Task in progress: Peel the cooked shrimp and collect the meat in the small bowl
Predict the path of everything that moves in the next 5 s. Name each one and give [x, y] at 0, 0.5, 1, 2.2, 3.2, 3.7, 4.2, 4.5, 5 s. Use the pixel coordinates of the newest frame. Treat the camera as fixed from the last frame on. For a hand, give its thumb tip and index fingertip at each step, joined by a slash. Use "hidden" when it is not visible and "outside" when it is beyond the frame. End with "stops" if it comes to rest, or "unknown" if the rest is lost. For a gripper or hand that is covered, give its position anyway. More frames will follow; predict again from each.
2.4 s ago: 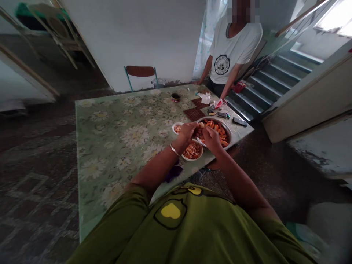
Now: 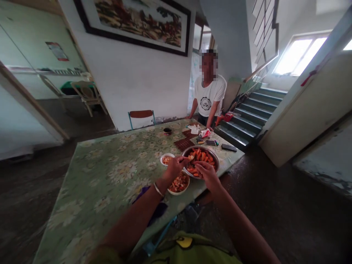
partly peeled cooked shrimp: [190, 158] [195, 157] [179, 162] [177, 160] hidden hidden [154, 142] [156, 136] [174, 167]
left hand: [190, 159]/[190, 162] [194, 157]/[194, 159] [179, 164]/[179, 167] [179, 159]/[178, 162] unknown
right hand: [195, 164]/[194, 165] [203, 166]/[201, 168] [198, 148]/[197, 142] [206, 136]/[207, 118] [192, 153]/[191, 148] [189, 155]/[189, 150] [189, 155]/[188, 150] [188, 154]/[187, 150] [190, 155]/[189, 152]

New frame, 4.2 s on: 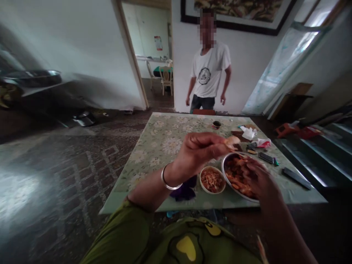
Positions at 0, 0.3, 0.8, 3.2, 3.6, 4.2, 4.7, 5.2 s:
partly peeled cooked shrimp: [232, 141] [225, 131] [217, 166] hidden hidden hidden hidden [245, 176]
left hand: [233, 150]/[227, 155] [226, 136]/[221, 140] [217, 166]/[217, 168] unknown
right hand: [246, 165]/[244, 158] [245, 163]/[244, 157] [246, 165]/[246, 161] [242, 164]/[241, 161] [241, 166]/[240, 164] [237, 166]/[237, 163] [239, 168]/[238, 166] [240, 165]/[238, 167]

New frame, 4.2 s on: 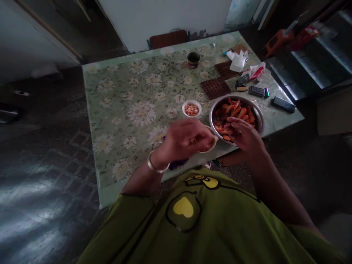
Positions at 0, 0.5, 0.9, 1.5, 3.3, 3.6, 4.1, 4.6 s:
partly peeled cooked shrimp: hidden hidden [239, 131] [239, 128] [215, 123] [214, 123] stops
left hand: [211, 141]/[209, 143] [199, 129]/[199, 130] [223, 139]/[225, 139] [219, 137]/[220, 138] [211, 125]/[214, 125] [211, 125]/[214, 125] [210, 127]/[213, 130] [210, 127]/[213, 130]
right hand: [229, 124]/[228, 119] [232, 126]/[230, 122] [232, 120]/[230, 121] [236, 115]/[230, 119] unknown

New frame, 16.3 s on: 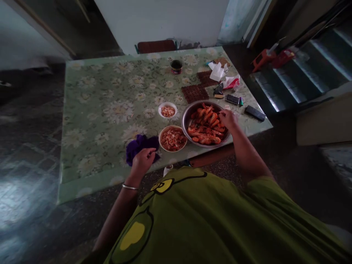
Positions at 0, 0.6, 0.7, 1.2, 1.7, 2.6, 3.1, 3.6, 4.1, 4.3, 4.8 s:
left hand: [154, 153]/[156, 150] [154, 160]/[156, 157] stops
right hand: [220, 115]/[219, 114] [209, 114]/[210, 110] [209, 110]/[210, 107] [193, 131]/[194, 127] [197, 125]/[195, 124] [196, 122]/[195, 122] [194, 127]/[192, 125] [191, 127]/[190, 126] [196, 130]/[195, 128] [196, 127]/[195, 125] [194, 124]/[193, 123]

